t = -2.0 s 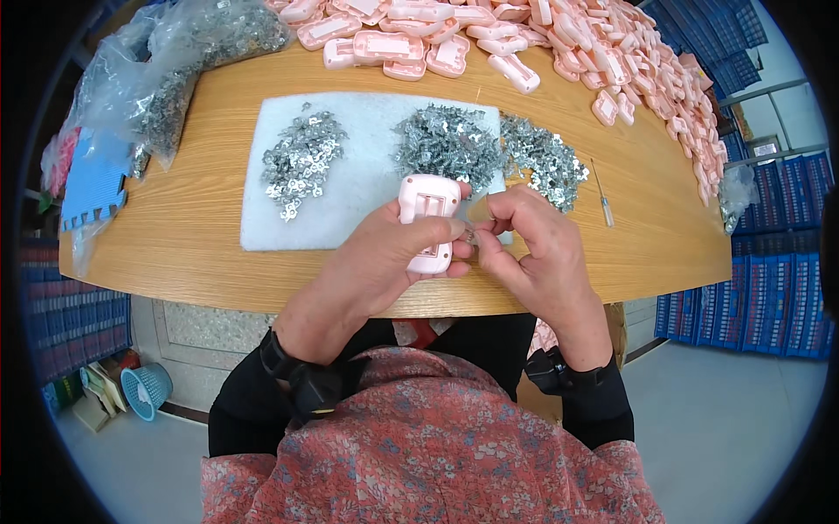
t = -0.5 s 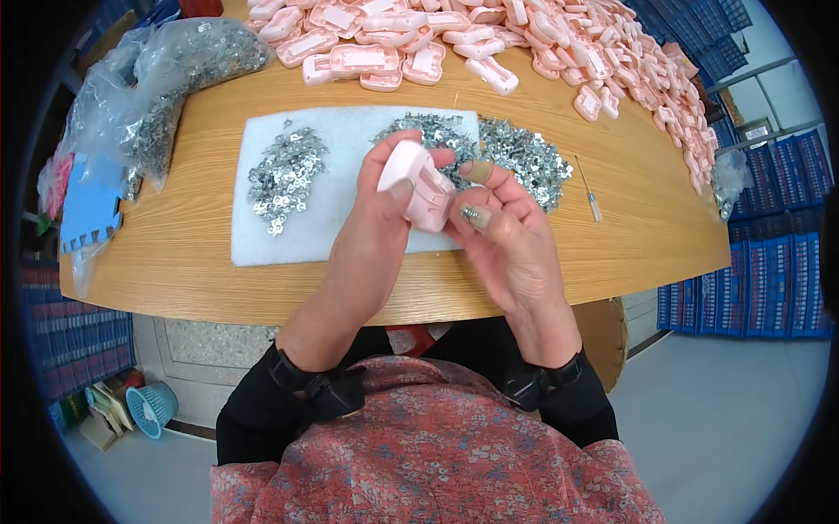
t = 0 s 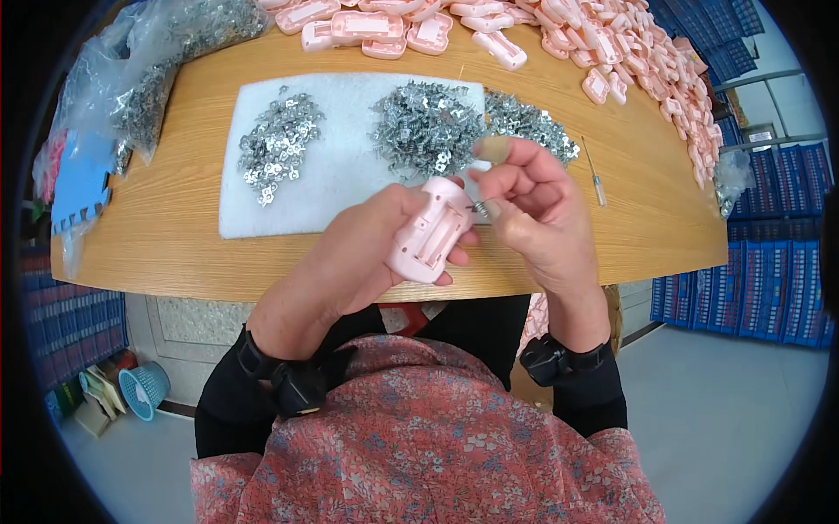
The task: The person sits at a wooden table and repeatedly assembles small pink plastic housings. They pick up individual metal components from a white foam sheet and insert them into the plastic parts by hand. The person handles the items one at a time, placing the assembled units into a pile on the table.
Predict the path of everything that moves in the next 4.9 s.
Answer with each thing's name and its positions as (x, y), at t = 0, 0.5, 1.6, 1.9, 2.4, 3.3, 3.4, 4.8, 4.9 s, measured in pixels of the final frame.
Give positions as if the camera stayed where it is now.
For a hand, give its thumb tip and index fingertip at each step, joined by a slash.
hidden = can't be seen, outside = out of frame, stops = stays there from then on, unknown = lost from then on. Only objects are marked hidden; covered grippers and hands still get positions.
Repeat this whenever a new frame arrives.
pink plastic housing: (430, 231) (428, 236) (442, 254) (403, 237) (394, 248) (337, 252) (335, 257) (316, 236) (320, 236)
small metal spring contact: (480, 208) (454, 209) hidden hidden hidden hidden hidden hidden hidden
left hand: (427, 198)/(462, 197) (427, 200)/(461, 208) (438, 229)/(455, 206) (418, 207)/(458, 213) (401, 211)/(445, 220) (307, 212)/(347, 181) (304, 216)/(348, 185) (271, 187)/(340, 184) (276, 188)/(343, 191)
right hand: (486, 205)/(483, 151) (469, 207)/(474, 174) (465, 221)/(467, 188) (464, 222)/(466, 186) (480, 214)/(483, 193) (469, 180)/(472, 161) (451, 181)/(452, 162) (336, 196)/(343, 175) (335, 198)/(340, 178)

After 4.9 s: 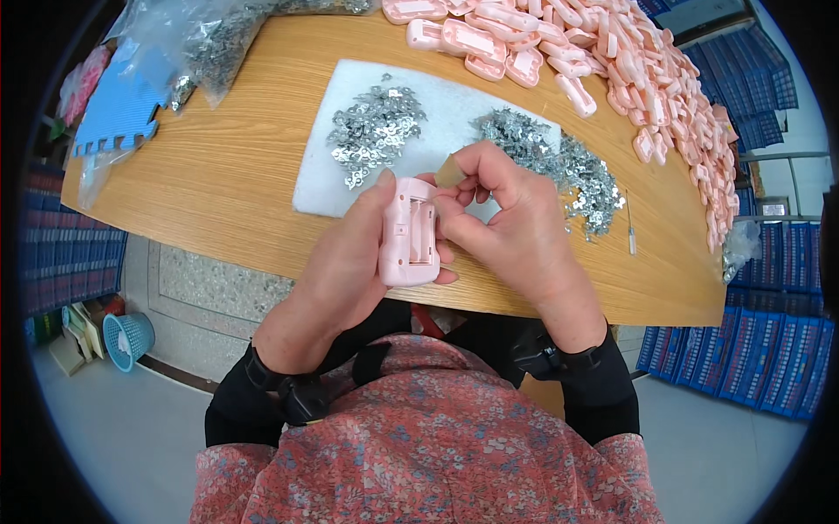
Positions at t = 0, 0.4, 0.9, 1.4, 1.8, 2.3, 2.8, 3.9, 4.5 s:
pink plastic housing: (410, 232) (419, 233) (418, 232) (418, 227) (447, 254) (435, 257) (413, 256) (494, 267) (502, 227)
left hand: (376, 174)/(441, 195) (394, 174)/(453, 194) (391, 171)/(445, 188) (384, 169)/(434, 173) (427, 208)/(448, 196) (442, 226)/(457, 222) (430, 221)/(464, 234) (508, 234)/(513, 239) (533, 246)/(526, 202)
right hand: (442, 201)/(453, 184) (449, 207)/(459, 191) (446, 211)/(448, 197) (462, 226)/(453, 188) (472, 212)/(464, 193) (478, 222)/(476, 196) (463, 239)/(465, 224) (573, 234)/(583, 224) (542, 245)/(554, 238)

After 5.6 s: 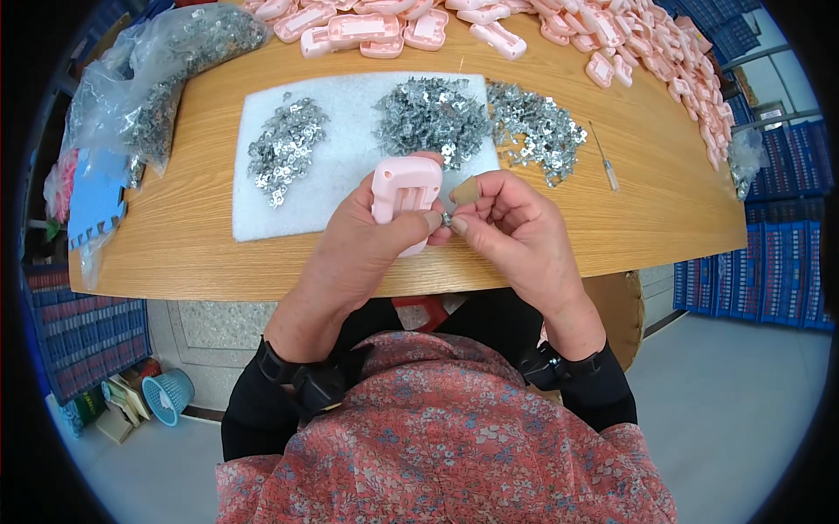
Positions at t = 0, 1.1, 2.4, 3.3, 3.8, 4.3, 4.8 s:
pink plastic housing: (405, 202) (423, 234) (394, 227) (390, 231) (393, 233) (420, 247) (606, 315)
small metal contact: (446, 219) (431, 202) hidden hidden hidden hidden hidden
left hand: (436, 214)/(431, 164) (405, 185)/(450, 211) (396, 196)/(435, 197) (395, 190)/(436, 203) (399, 194)/(443, 200) (429, 202)/(488, 217) (501, 223)/(509, 216)
right hand: (458, 222)/(459, 198) (452, 207)/(447, 186) (458, 212)/(458, 186) (456, 217)/(457, 195) (441, 257)/(436, 231) (491, 242)/(495, 212) (622, 313)/(619, 302)

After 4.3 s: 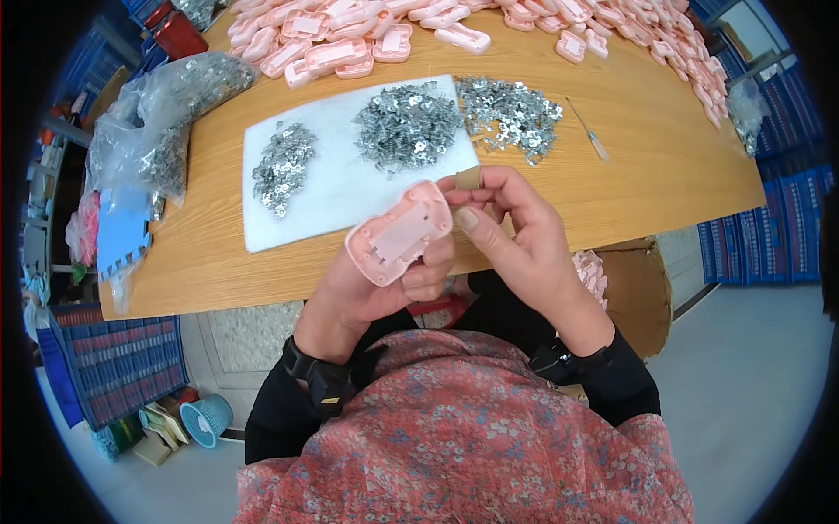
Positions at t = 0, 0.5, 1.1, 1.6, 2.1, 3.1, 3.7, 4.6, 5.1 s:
pink plastic housing: (399, 233) (621, 290) hidden hidden hidden hidden hidden hidden hidden
pink plastic housing: (392, 42) (392, 42) (397, 38) (471, 145) (423, 227) (420, 208) (413, 199) (414, 233) (424, 237)
small metal contact: hidden hidden hidden hidden hidden (456, 189) (461, 203) (421, 202) (425, 208)
left hand: (401, 192)/(458, 198) (466, 199)/(484, 196) (400, 51)/(387, 51) (428, 119)/(446, 125) (429, 214)/(443, 167) (449, 187)/(451, 172) (455, 210)/(452, 178) (384, 153)/(456, 191) (403, 162)/(457, 197)
right hand: (461, 219)/(463, 191) (637, 285)/(633, 275) (604, 290)/(605, 283) (546, 207)/(545, 175) (468, 238)/(458, 234) (473, 205)/(471, 186) (474, 202)/(474, 183) (437, 211)/(444, 194) (444, 209)/(446, 188)

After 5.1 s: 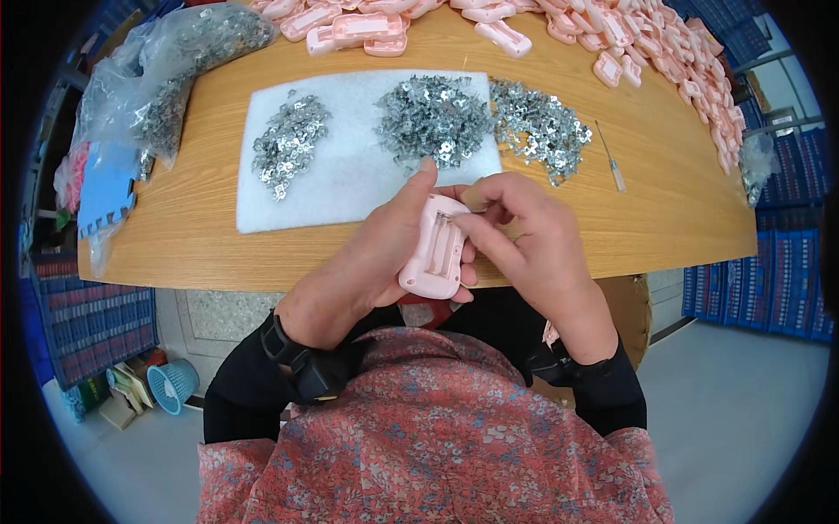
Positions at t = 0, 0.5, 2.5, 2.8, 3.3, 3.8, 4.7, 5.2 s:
pink plastic housing: (437, 246) (445, 260) (437, 276) (407, 256) (359, 264) (363, 264) (366, 235) (373, 233)
small metal contact: (444, 217) (455, 234) hidden hidden hidden hidden hidden hidden
small metal contact: hidden hidden hidden hidden hidden (323, 140) (364, 205) hidden
left hand: (427, 162)/(476, 208) (442, 172)/(489, 229) (451, 222)/(477, 234) (399, 202)/(448, 224) (339, 212)/(403, 225) (341, 209)/(405, 223) (331, 186)/(394, 204) (340, 182)/(401, 197)
right hand: (465, 222)/(471, 200) (471, 225)/(461, 217) (511, 234)/(510, 214) (526, 174)/(530, 161) (358, 119)/(352, 105) (355, 139)/(348, 128) (371, 204)/(392, 183) (393, 207)/(384, 191)

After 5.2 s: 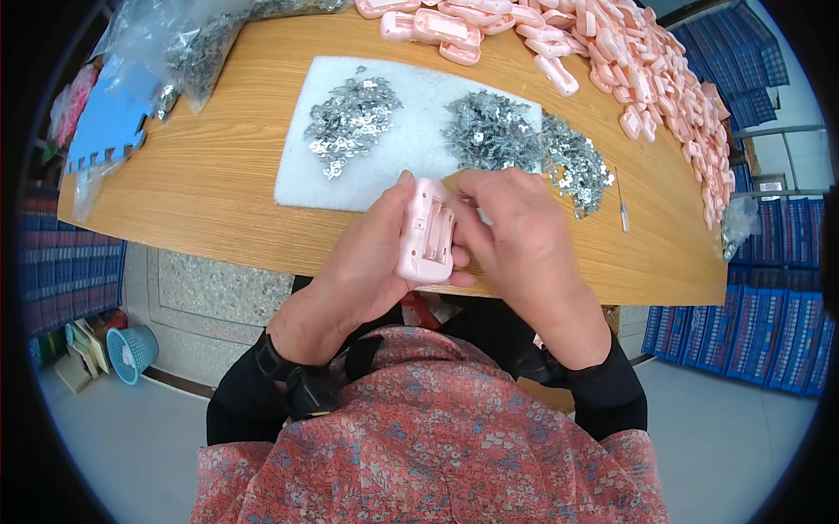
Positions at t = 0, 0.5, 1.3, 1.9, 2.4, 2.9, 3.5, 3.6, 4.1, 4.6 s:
pink plastic housing: (429, 232) (430, 232) (447, 255) (452, 251) (410, 241) (412, 246) (379, 242) (368, 236) (383, 234) (389, 245)
left hand: (404, 174)/(462, 203) (404, 174)/(462, 192) (434, 208)/(453, 198) (451, 232)/(452, 205) (412, 206)/(453, 219) (414, 213)/(458, 223) (385, 210)/(437, 214) (365, 189)/(425, 206) (380, 196)/(442, 207) (394, 212)/(432, 240)
right hand: (464, 211)/(464, 194) (472, 242)/(463, 200) (479, 216)/(468, 197) (488, 219)/(479, 194) (461, 233)/(467, 196) (456, 234)/(462, 214) (528, 205)/(525, 193) (528, 209)/(525, 200) (468, 234)/(473, 222) (446, 234)/(446, 220)

